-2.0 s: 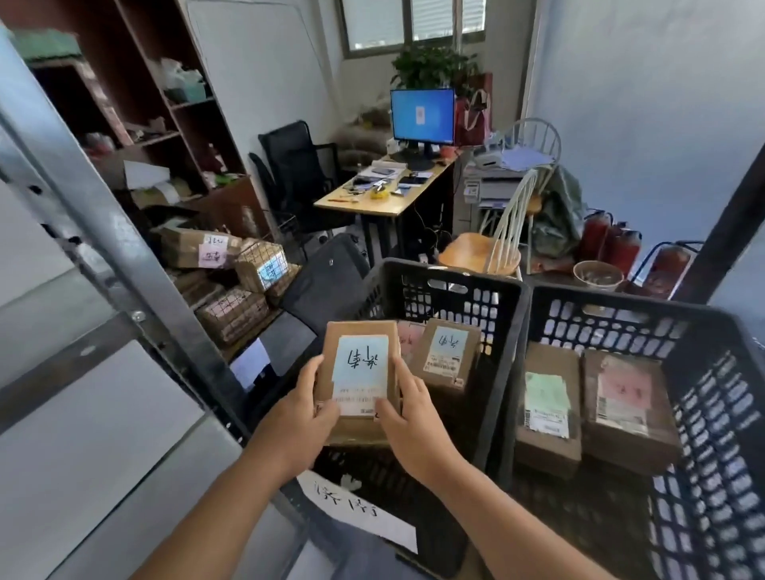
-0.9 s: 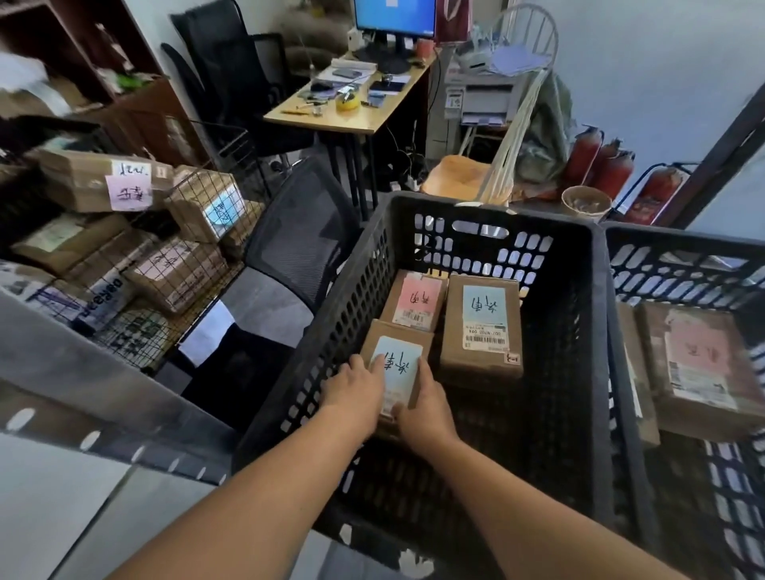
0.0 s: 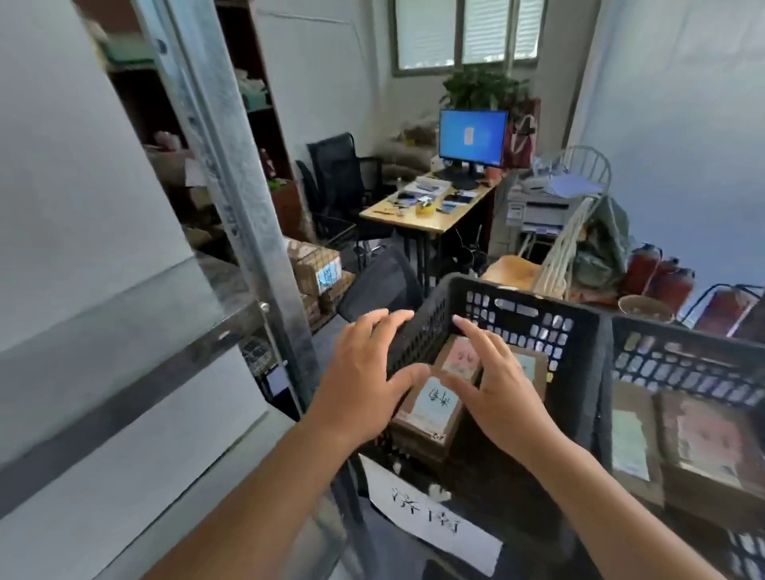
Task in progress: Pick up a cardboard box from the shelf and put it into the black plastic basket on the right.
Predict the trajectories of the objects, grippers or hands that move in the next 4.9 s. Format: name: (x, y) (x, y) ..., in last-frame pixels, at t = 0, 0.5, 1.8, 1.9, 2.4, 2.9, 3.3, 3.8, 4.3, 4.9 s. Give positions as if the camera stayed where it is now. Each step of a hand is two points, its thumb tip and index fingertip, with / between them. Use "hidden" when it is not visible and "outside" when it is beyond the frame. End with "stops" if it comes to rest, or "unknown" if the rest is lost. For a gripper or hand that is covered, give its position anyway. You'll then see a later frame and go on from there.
printed cardboard box with blue 泰安 note: hidden hidden hidden hidden hidden hidden hidden hidden outside (754, 548)

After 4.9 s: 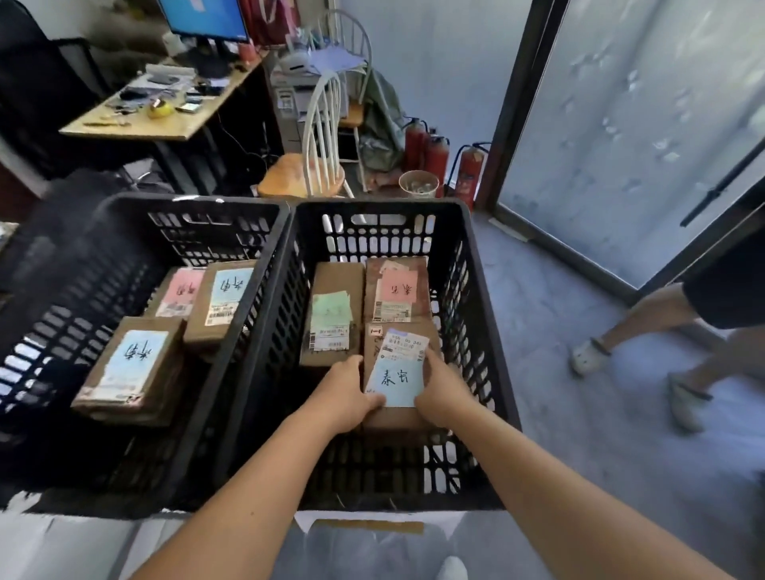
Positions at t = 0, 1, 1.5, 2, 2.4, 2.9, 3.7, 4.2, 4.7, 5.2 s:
printed cardboard box with blue 泰安 note: (399, 375) (396, 393) stops
left hand: (386, 399)/(363, 358) (373, 344)/(345, 276) outside unknown
right hand: (422, 394)/(424, 341) (382, 361)/(401, 275) (167, 552)/(75, 324) unknown

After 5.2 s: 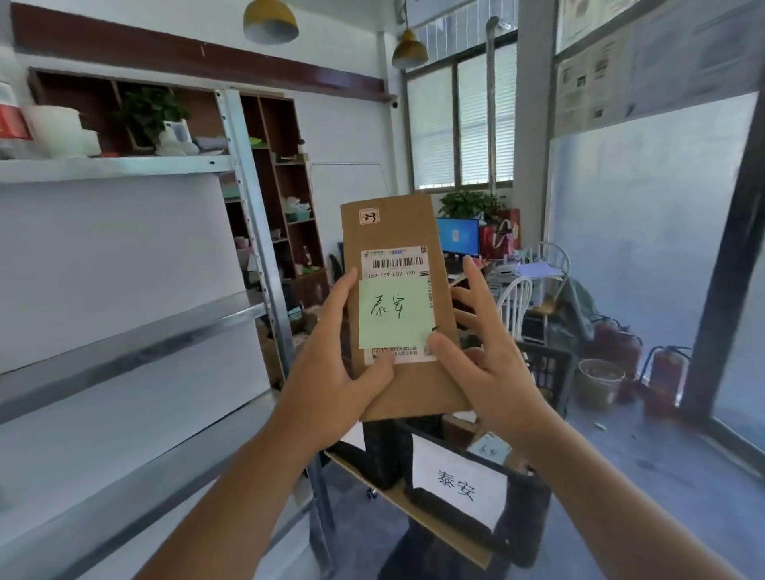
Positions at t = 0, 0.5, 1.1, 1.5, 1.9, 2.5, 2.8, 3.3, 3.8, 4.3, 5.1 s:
long cardboard box with green note: (400, 306) (461, 328) (466, 360) (453, 404) (453, 420) (472, 381) (474, 382) (469, 386) stops
left hand: (400, 349)/(355, 266) (454, 355)/(444, 302) (456, 378)/(458, 338) (451, 416)/(450, 387) (452, 434)/(453, 405) (472, 393)/(470, 368) (475, 386)/(474, 371) (471, 342)/(468, 332) (393, 316)/(384, 289) (149, 393)/(119, 361) outside
right hand: (432, 334)/(467, 259) (477, 349)/(492, 311) (474, 375)/(490, 349) (456, 413)/(474, 390) (451, 429)/(473, 409) (474, 390)/(491, 375) (478, 391)/(493, 377) (469, 363)/(488, 338) (404, 330)/(415, 287) (198, 397)/(188, 327) outside

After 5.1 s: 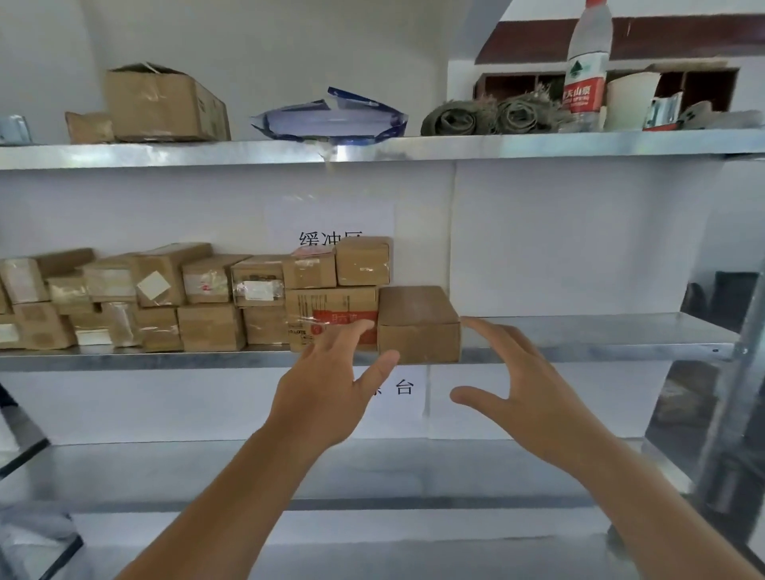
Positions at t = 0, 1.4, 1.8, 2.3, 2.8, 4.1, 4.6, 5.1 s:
wide taped cardboard box with pink note: (417, 323) (556, 324) outside outside outside outside outside outside
left hand: (393, 350)/(372, 316) (478, 292)/(498, 301) (699, 340)/(731, 317) outside outside outside outside outside
right hand: (454, 388)/(465, 315) (643, 320)/(615, 310) outside unknown

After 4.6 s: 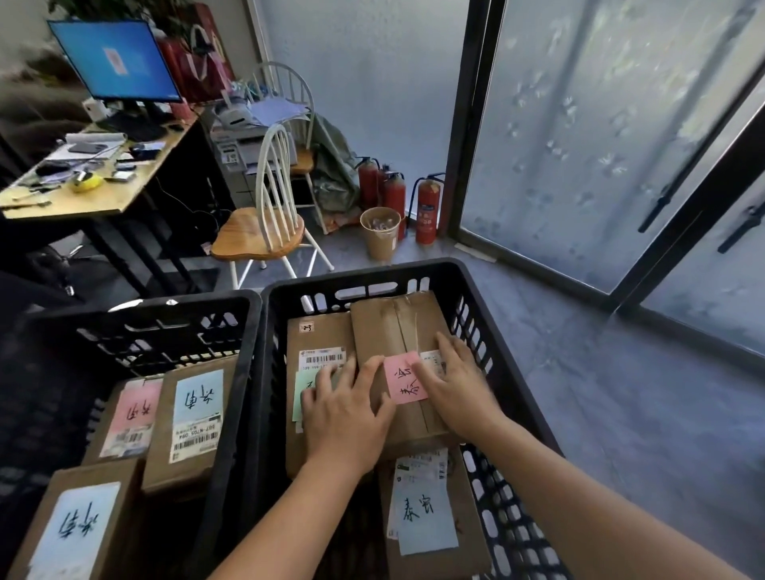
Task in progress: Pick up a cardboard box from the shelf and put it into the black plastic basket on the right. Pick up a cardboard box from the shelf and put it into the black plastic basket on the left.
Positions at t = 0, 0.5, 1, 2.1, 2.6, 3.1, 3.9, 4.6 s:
left hand: (388, 389)/(378, 351) (369, 363)/(351, 309) unknown
right hand: (413, 358)/(437, 328) (398, 339)/(419, 277) unknown

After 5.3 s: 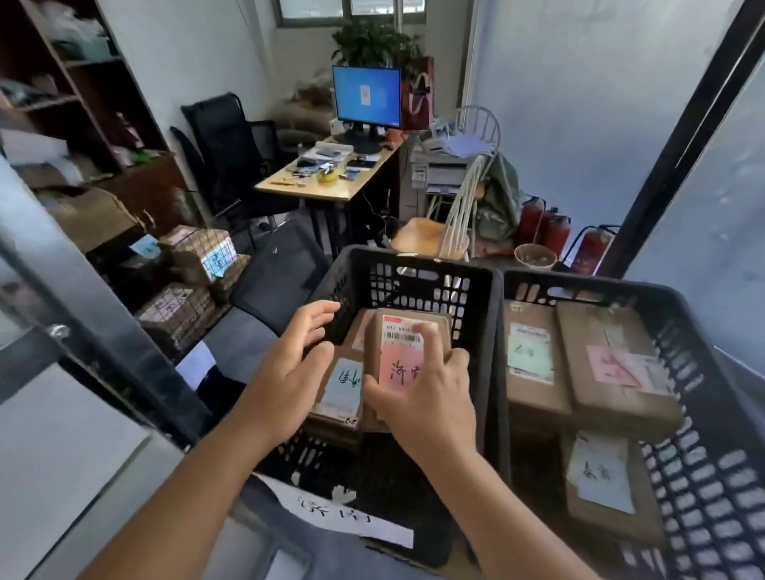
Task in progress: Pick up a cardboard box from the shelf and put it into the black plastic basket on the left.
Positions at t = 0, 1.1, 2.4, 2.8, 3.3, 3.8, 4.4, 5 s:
small cardboard box with pink note and barcode label: (406, 365) (395, 421) hidden hidden hidden hidden hidden hidden
right hand: (364, 377)/(414, 324) (364, 417)/(410, 383) unknown

